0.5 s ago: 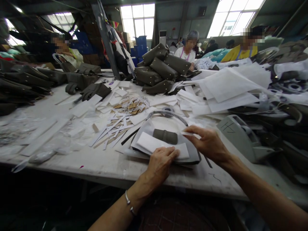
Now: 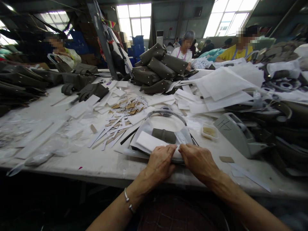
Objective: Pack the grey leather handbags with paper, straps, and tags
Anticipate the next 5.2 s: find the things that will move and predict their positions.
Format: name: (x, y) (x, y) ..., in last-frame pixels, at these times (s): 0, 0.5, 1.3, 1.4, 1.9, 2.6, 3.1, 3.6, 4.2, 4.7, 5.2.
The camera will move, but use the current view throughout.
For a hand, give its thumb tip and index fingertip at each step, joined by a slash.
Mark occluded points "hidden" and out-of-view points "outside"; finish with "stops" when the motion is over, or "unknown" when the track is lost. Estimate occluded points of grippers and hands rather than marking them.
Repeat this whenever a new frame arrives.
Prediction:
translucent wrapping strip: (179, 146) (180, 147) (181, 146) (181, 147) (181, 152) (182, 157) (188, 186) (192, 189) (187, 183) (187, 179) (185, 172)
left hand: (172, 163)/(178, 148) (174, 161)/(183, 151) (174, 161)/(183, 149) (174, 161)/(183, 149) (174, 166)/(184, 156) (176, 164)/(186, 157) (181, 162)/(188, 155) (189, 179)/(189, 160) (177, 168)/(187, 157) (186, 166)/(187, 162) (185, 167)/(186, 161)
right hand: (183, 150)/(183, 155) (180, 156)/(179, 160) (179, 133)/(176, 135) (179, 134)/(176, 137) (186, 158)/(183, 158) (186, 181)/(180, 179) (198, 212)/(193, 213) (193, 159)/(190, 158) (182, 147)/(176, 141) (196, 176)/(190, 169) (193, 186)/(185, 185)

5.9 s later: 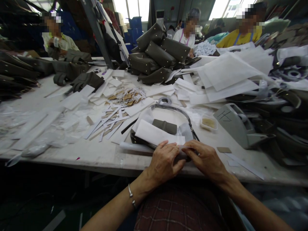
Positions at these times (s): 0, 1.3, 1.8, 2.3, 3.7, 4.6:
grey tape dispenser: (238, 125) (236, 125) (234, 125) (230, 127) stops
left hand: (182, 159)/(182, 152) (184, 157)/(188, 150) stops
right hand: (185, 148)/(183, 151) (257, 132)/(263, 127) (242, 137)/(252, 126) (243, 129)/(243, 131) (228, 148)/(230, 152) unknown

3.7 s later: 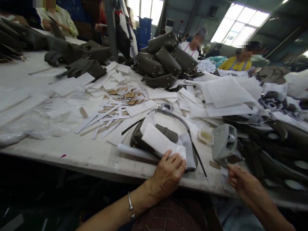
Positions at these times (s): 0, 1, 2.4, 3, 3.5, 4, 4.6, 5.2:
folded white foam sheet: (162, 143) (162, 142) (165, 146) (168, 149) (168, 146) (169, 146) (174, 146) (170, 144)
translucent wrapping strip: (182, 150) (183, 151) (189, 148) stops
left hand: (182, 170)/(187, 162) (180, 170)/(186, 161) (157, 139)/(152, 135) (159, 127)/(153, 126) (152, 125)/(149, 126) (145, 158)/(154, 151) (151, 154)/(155, 145) (148, 153)/(154, 146)

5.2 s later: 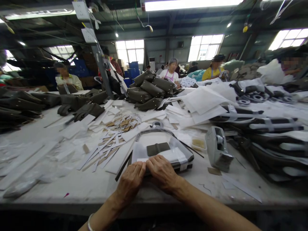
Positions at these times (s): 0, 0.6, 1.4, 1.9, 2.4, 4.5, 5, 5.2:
grey leather handbag: (159, 152) (154, 157) (154, 155) (156, 152) (157, 153) (156, 140) (160, 150) (160, 151)
folded white foam sheet: (161, 158) (155, 168) (156, 166) (159, 161) (159, 162) (154, 139) (162, 157) (163, 157)
translucent wrapping strip: (180, 156) (180, 156) (180, 156) (180, 156) (180, 156) (163, 136) (177, 153) (178, 153)
translucent wrapping strip: hidden (188, 136) (187, 134) (164, 170) (148, 177) (136, 166) (150, 180) (152, 178)
left hand: (141, 172)/(146, 164) (129, 183)/(138, 173) (134, 179)/(141, 171) (142, 172)/(145, 166) (141, 173)/(144, 167) (132, 170)/(131, 157) (145, 171)/(149, 162) (145, 170)/(150, 162)
right hand: (150, 171)/(149, 167) (196, 146)/(196, 144) (188, 131)/(189, 132) outside (145, 145)/(146, 144) (134, 173)/(139, 180) (141, 192)/(148, 200) (141, 199)/(148, 208)

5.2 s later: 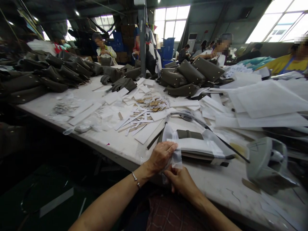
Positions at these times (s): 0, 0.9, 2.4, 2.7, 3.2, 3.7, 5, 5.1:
folded white foam sheet: (193, 146) (195, 145) (193, 147) (194, 147) (194, 147) (194, 147) (200, 147) (200, 147)
translucent wrapping strip: (175, 159) (167, 170) (175, 154) (173, 164) (173, 163) (172, 167) (172, 142) (172, 142)
left hand: (171, 150)/(177, 145) (170, 154)/(177, 146) (169, 156)/(178, 147) (176, 151)/(179, 147) (174, 144)/(179, 147) (180, 157)/(181, 148) (180, 162)/(180, 150) (179, 160)/(180, 149)
right hand: (164, 171)/(168, 180) (178, 152)/(176, 149) (179, 166)/(177, 168) (178, 175)/(173, 176) (176, 180)/(170, 181) (175, 180)/(171, 183) (175, 143)/(176, 146) (176, 143)/(177, 146)

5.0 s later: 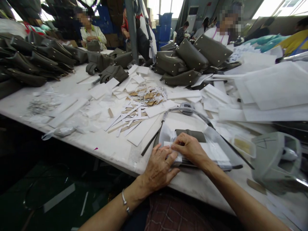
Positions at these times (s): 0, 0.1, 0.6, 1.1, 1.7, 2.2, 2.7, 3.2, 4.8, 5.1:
grey leather handbag: (191, 141) (190, 141) (193, 142) (193, 141) (193, 141) (189, 140) (187, 142) (189, 141) (189, 157) (188, 151)
folded white foam sheet: (202, 151) (203, 151) (192, 152) (194, 151) (194, 151) (192, 157) (192, 152) (193, 153) (184, 167) (185, 162)
translucent wrapping strip: (170, 144) (169, 144) (173, 144) (174, 144) (174, 144) (171, 145) (168, 146) (172, 143) (170, 162) (173, 159)
piece of clear tape: hidden hidden hidden hidden (284, 206) (175, 156) (173, 148) (173, 144) hidden hidden
coiled grey strap: (186, 109) (186, 109) (186, 109) (186, 109) (186, 109) (186, 109) (186, 109) (186, 109) (186, 109) (181, 130)
left hand: (179, 169)/(179, 155) (178, 166)/(179, 154) (177, 164)/(183, 155) (178, 163)/(184, 155) (176, 163)/(183, 155) (176, 165)/(182, 156) (176, 165)/(181, 156) (175, 165)/(181, 156) (181, 120)/(182, 121) (180, 113)/(179, 111)
right hand: (173, 145)/(174, 149) (173, 145)/(175, 149) (193, 136)/(194, 133) (299, 171)/(290, 176) (287, 193)/(288, 198) (180, 156)/(189, 158) (175, 152)/(175, 145) (171, 134)/(167, 120) (173, 141)/(170, 143) (182, 130)/(177, 127)

